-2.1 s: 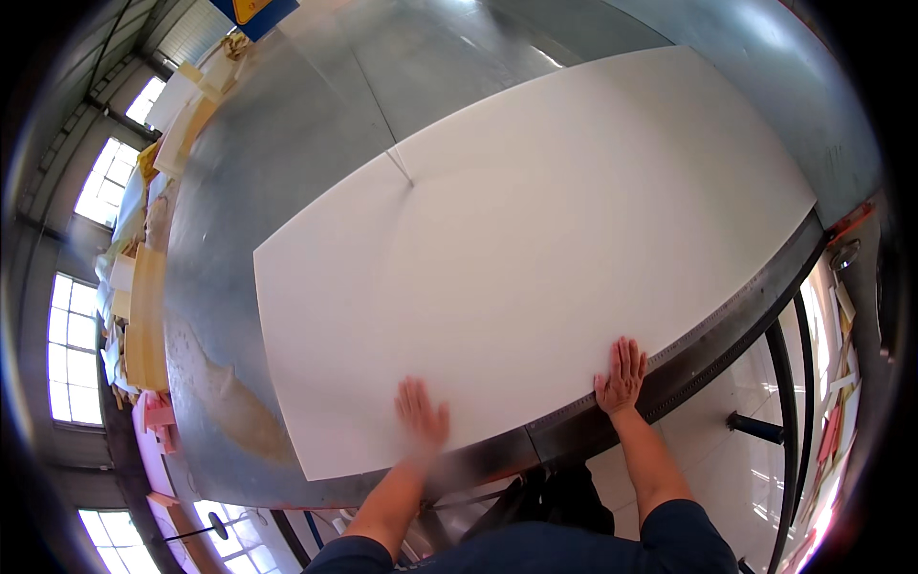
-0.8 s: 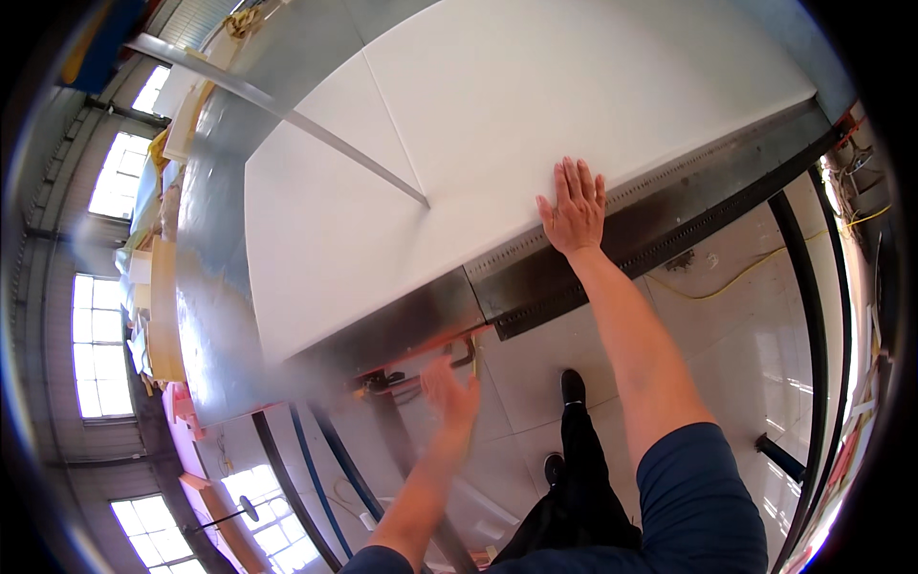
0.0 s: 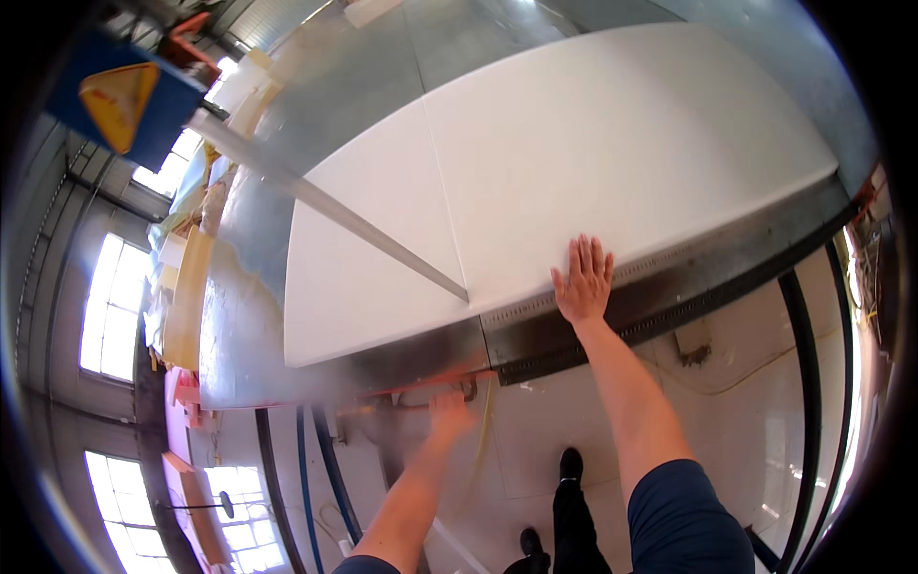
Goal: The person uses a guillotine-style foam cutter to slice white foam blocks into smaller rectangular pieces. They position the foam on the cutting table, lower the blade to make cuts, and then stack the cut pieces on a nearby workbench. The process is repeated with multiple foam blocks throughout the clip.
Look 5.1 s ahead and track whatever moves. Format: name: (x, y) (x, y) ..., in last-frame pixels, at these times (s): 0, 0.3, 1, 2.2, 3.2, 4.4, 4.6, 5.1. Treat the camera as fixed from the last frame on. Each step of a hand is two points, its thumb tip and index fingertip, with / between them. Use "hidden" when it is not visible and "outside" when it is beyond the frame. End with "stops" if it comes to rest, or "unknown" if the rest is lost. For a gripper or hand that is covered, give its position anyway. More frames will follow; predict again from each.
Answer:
large white foam sheet: (588, 172) (574, 133) (503, 149) (636, 392) (664, 525) (708, 568) hidden hidden
small white foam sheet: (370, 244) (370, 244) (370, 244) (392, 368) (310, 490) outside stops
sliding metal cutting table: (438, 65) (405, 46) (202, 179) (179, 357) outside hidden hidden hidden
left hand: (475, 419)/(458, 395) (484, 423)/(465, 400) (504, 453)/(491, 428) (409, 473)/(422, 474) (376, 562)/(365, 561) unknown
right hand: (557, 269)/(577, 240) (562, 274)/(580, 245) (580, 304)/(594, 275) (627, 445)/(642, 423) outside/(459, 573) outside unknown

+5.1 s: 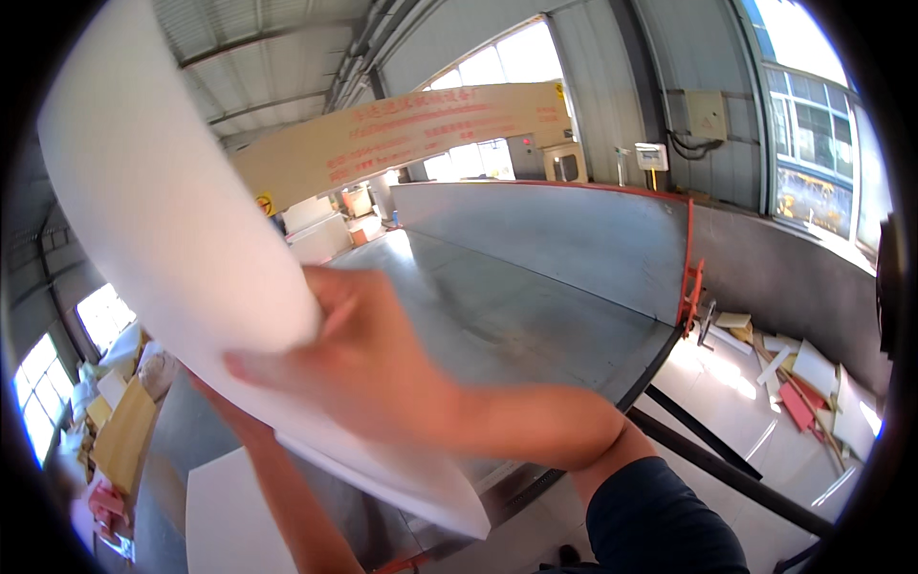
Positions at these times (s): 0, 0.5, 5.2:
large white foam sheet: (222, 287) (376, 224) hidden
left hand: (204, 355)/(208, 326) (374, 217)/(349, 179) (677, 192)/(668, 197)
right hand: (240, 358)/(236, 312) (505, 255)/(490, 250) (708, 316)/(715, 317)

